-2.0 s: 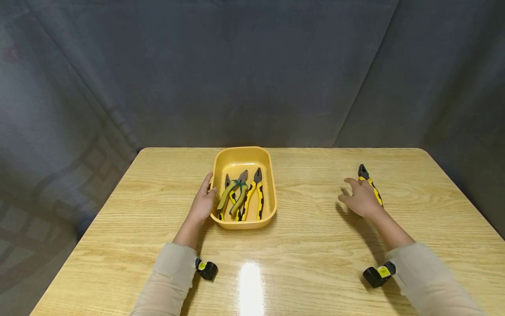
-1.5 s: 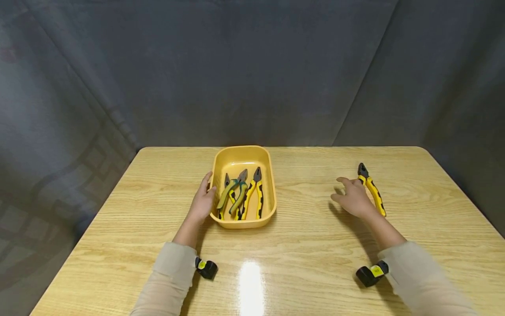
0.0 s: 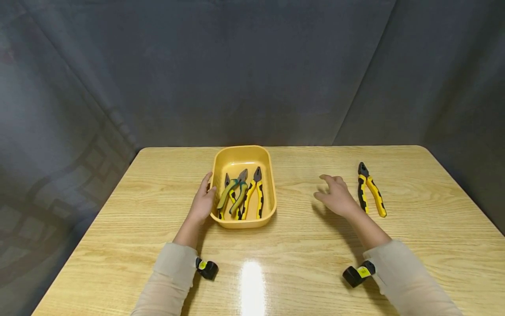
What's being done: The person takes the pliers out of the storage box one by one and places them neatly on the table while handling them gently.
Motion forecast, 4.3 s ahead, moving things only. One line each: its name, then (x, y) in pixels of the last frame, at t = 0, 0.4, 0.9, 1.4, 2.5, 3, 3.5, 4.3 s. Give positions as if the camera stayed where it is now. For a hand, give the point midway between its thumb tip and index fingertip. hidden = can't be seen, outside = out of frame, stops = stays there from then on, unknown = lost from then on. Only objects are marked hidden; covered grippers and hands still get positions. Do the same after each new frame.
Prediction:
right hand: (323, 185) (319, 185) (314, 186) (309, 188) (300, 191) (296, 192) (293, 194) (286, 196)

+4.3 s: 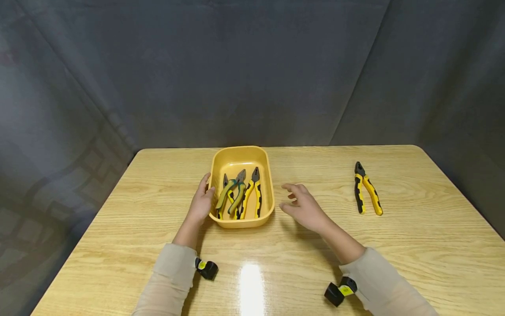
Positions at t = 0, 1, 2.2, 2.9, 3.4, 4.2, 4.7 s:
right hand: (284, 195) (269, 192) (253, 192) (245, 196) (238, 200) (234, 198) (230, 198)

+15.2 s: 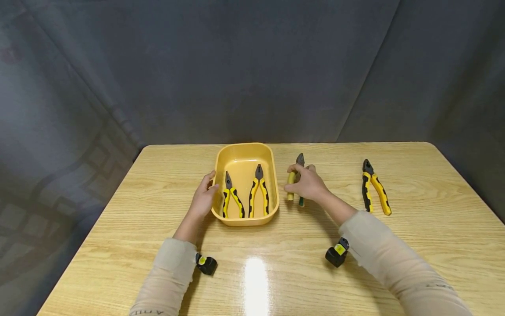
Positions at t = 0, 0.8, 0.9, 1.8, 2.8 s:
green and olive-yellow handled pliers: hidden (308, 183) (309, 183) (318, 185) (330, 185)

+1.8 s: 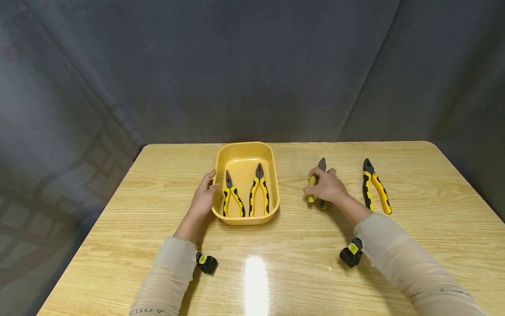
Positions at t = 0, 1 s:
green and olive-yellow handled pliers: (319, 184) (331, 184)
right hand: (312, 182) (323, 185)

